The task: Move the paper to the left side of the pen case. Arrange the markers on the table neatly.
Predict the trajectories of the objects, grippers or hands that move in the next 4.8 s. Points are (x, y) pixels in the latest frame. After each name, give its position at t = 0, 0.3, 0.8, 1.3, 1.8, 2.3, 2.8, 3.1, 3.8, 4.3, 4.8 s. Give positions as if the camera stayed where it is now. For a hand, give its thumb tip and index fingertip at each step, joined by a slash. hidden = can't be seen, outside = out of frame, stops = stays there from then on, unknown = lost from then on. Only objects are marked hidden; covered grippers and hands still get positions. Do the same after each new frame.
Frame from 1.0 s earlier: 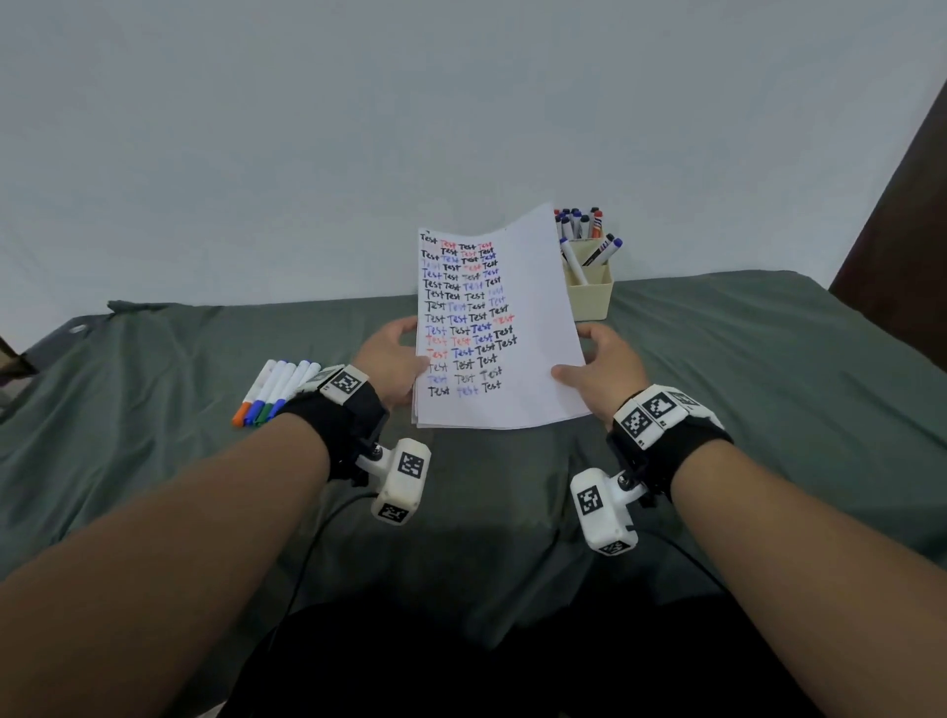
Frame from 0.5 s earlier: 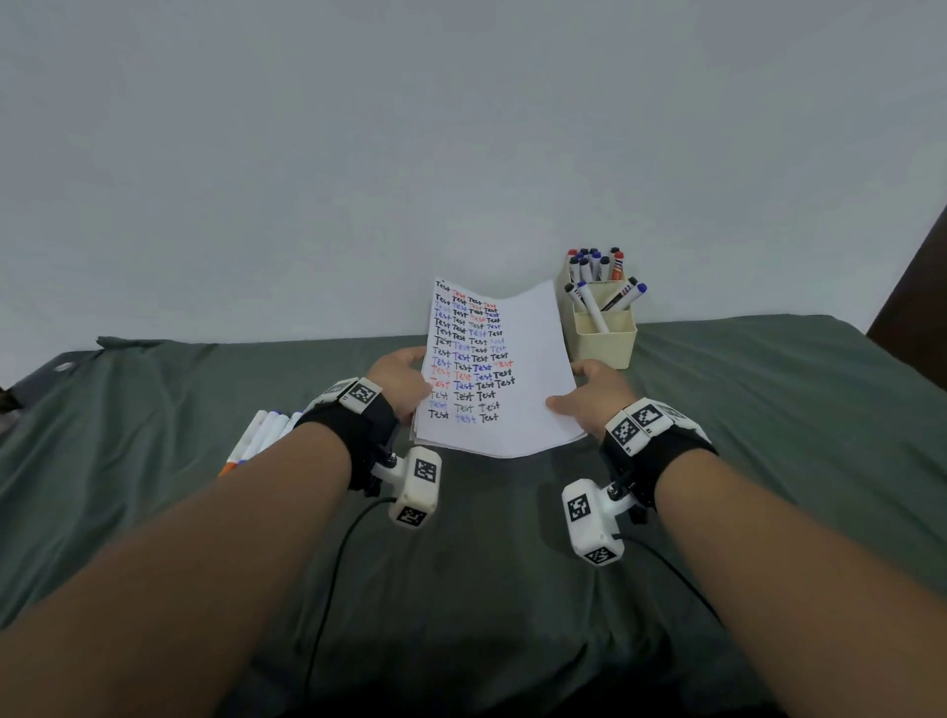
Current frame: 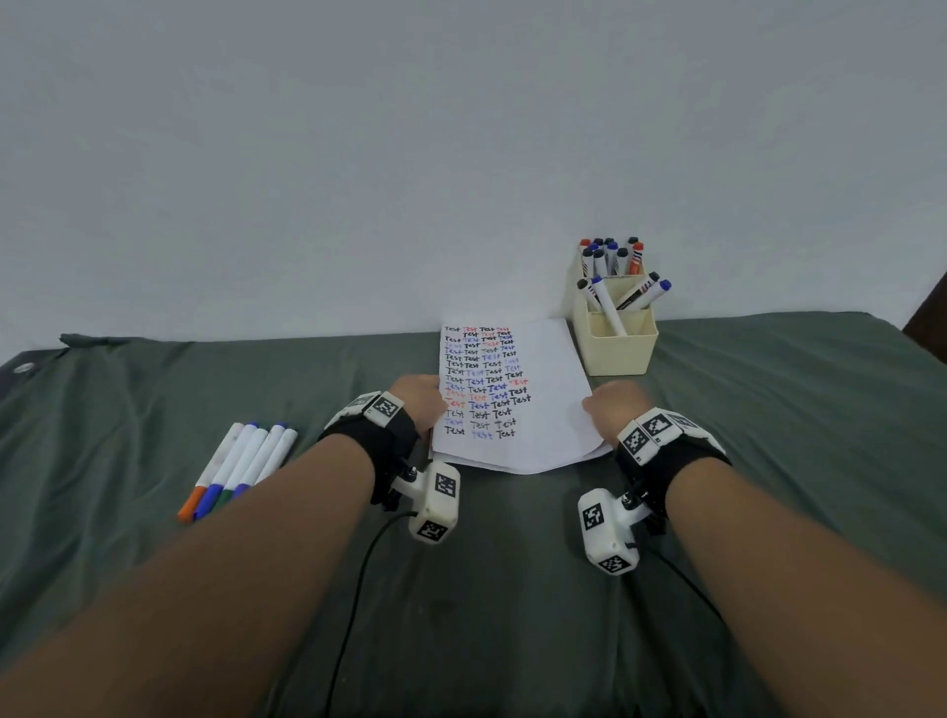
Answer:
bunch of white markers: (247, 463) (247, 463) (247, 463) (253, 456) (263, 440) (283, 430) (501, 387) (606, 383) (626, 411) stops
white marker with orange cap: (210, 471) (210, 471) (210, 471) hidden hidden hidden hidden hidden (562, 413) (494, 398) (457, 407)
left hand: (442, 409)/(449, 394) (437, 408)/(438, 401) (385, 411)/(358, 384) (262, 481)/(253, 467) (262, 472)/(262, 420) (254, 472)/(268, 412) (485, 432)/(487, 374) (596, 424)/(603, 379) (568, 420)/(533, 394) (487, 482)/(442, 407) (437, 501)/(393, 419)
right hand: (597, 406)/(592, 420) (592, 409)/(599, 411) (533, 451)/(553, 403) (467, 525)/(483, 454) (464, 519)/(487, 453) (466, 513)/(487, 442) (642, 493)/(674, 427) (647, 504)/(682, 446) (616, 457)/(671, 403) (526, 422)/(543, 376) (446, 411)/(460, 398)

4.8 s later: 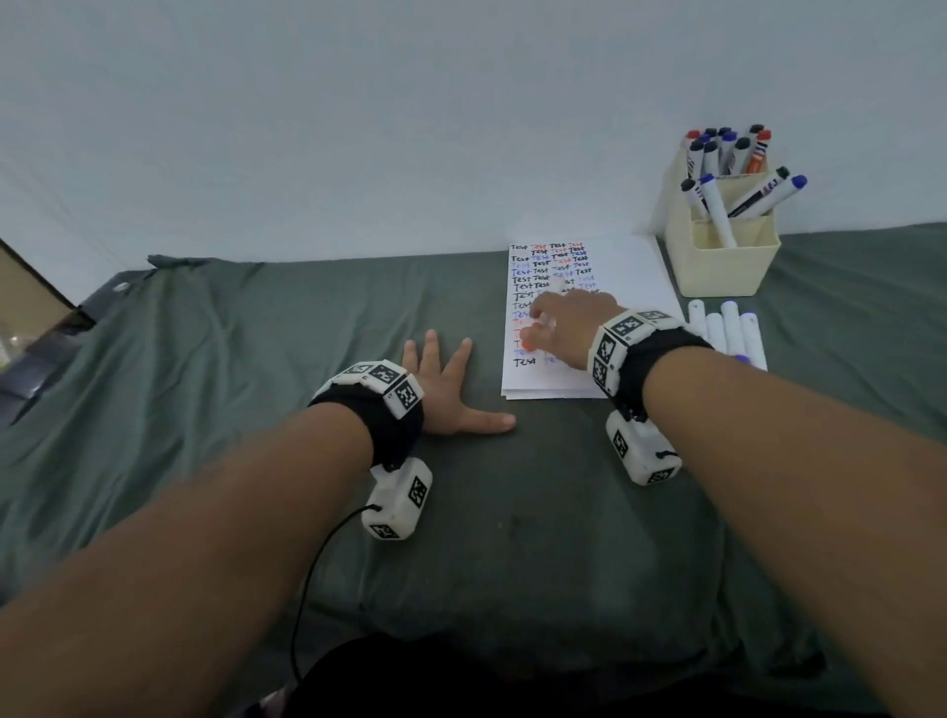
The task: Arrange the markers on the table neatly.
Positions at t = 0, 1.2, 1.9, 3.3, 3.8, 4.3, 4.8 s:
bunch of white markers: (728, 333) hidden (746, 310) (739, 309) (747, 310) (761, 315) (761, 315)
white marker with orange cap: (533, 329) (688, 340) (716, 320) (701, 312) (709, 311) (720, 308) (720, 308)
left hand: (515, 422)/(464, 340) (594, 447)/(557, 342) (596, 450)/(556, 343) (595, 448)/(555, 344) (593, 449)/(555, 345) (592, 448)/(556, 345) (573, 391)/(548, 334)
right hand: (522, 332)/(535, 319) (689, 334)/(705, 303) (716, 338)/(722, 332) (660, 338)/(697, 298) (679, 353)/(684, 322) (663, 353)/(654, 317) (650, 386)/(632, 360)

